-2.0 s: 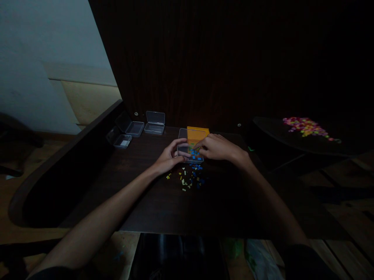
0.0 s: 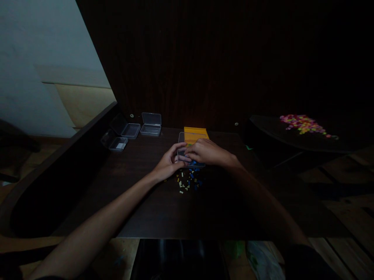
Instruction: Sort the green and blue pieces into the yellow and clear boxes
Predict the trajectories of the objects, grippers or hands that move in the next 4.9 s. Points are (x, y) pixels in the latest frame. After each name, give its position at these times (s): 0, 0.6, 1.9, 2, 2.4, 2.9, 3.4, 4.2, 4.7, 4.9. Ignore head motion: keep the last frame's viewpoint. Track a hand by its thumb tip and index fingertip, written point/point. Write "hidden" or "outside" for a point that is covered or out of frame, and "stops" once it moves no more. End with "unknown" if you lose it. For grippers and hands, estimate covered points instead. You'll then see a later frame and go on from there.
clear plastic box with hinged lid: (186, 153) (185, 152) (181, 147) (181, 147) (183, 148) (183, 149) (182, 150) (182, 150) (183, 149) (180, 146)
small blue piece: hidden hidden hidden hidden (198, 166) (192, 152) (184, 153) (187, 153) hidden hidden
left hand: (189, 164)/(188, 145) (186, 163)/(185, 144) (179, 157)/(178, 140) (179, 157)/(178, 140) (180, 158)/(179, 141) (182, 160)/(182, 142) (183, 162)/(184, 143) (182, 161)/(182, 143) (182, 159)/(181, 142) (177, 156)/(176, 139)
right hand: (189, 155)/(188, 159) (197, 152)/(188, 155) (200, 172)/(199, 170) (199, 171)/(199, 170) (200, 170)/(198, 170) (193, 153)/(190, 152) (185, 154)/(183, 152) (189, 153)/(182, 154) (194, 149)/(186, 148) (201, 151)/(195, 151)

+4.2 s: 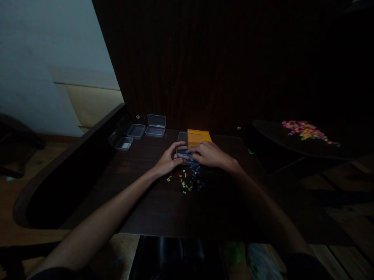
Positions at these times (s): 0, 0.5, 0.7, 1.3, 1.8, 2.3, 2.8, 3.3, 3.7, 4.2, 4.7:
left hand: (186, 162)/(186, 145) (185, 160)/(185, 144) (181, 157)/(180, 141) stops
right hand: (193, 155)/(186, 155) (198, 151)/(190, 150) (204, 153)/(198, 153) (202, 170)/(200, 170) (203, 169)/(201, 169) (203, 170)/(197, 170) (204, 168)/(196, 165) (204, 167)/(199, 167) (202, 167)/(199, 167) (201, 164)/(199, 164) (203, 168)/(199, 164)

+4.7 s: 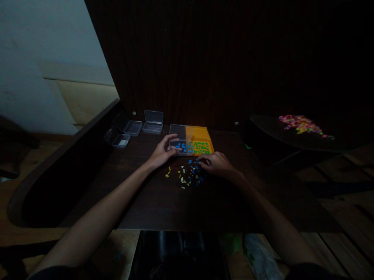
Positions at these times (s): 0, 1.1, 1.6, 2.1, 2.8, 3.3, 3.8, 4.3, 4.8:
small blue piece: hidden (199, 161) (183, 149) (178, 152) (183, 154) hidden hidden hidden hidden
left hand: (179, 152)/(178, 136) (179, 152)/(178, 136) (184, 158)/(185, 140) (185, 161)/(186, 141) (184, 159)/(185, 140) (183, 158)/(184, 140) (178, 153)/(180, 138) (173, 154)/(180, 138) (175, 155)/(181, 138)
right hand: (201, 163)/(198, 160) (201, 161)/(200, 160) (183, 152)/(184, 148) (180, 154)/(180, 151) (188, 156)/(180, 157) (195, 150)/(187, 147) (198, 163)/(195, 162) (197, 163)/(195, 163) (195, 150)/(194, 151)

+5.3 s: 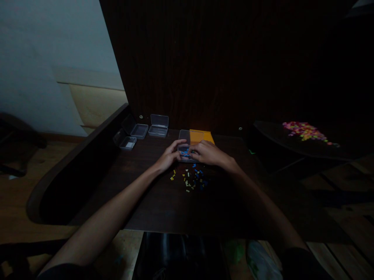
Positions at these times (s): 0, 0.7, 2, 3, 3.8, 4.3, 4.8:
right hand: (191, 154)/(188, 154) (201, 165)/(197, 166) (197, 165)/(196, 166) (200, 167)/(196, 166) (199, 168)/(195, 167) (199, 167)/(196, 165) (199, 166)/(199, 166)

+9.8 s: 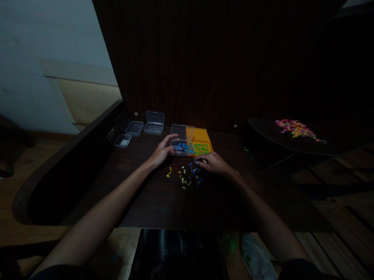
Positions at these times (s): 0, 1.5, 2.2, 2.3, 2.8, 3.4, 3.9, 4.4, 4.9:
small blue piece: (196, 162) (181, 148) hidden hidden hidden hidden hidden hidden hidden
small blue piece: hidden hidden (191, 165) (191, 165) (191, 164) (183, 147) (183, 148) hidden hidden
right hand: (197, 163)/(194, 161) (180, 150)/(179, 150) (197, 159)/(195, 161) (197, 163)/(194, 164) (194, 164)/(192, 166) (184, 147)/(183, 146) (184, 148)/(182, 147) (193, 148)/(187, 147) (200, 172)/(196, 169)

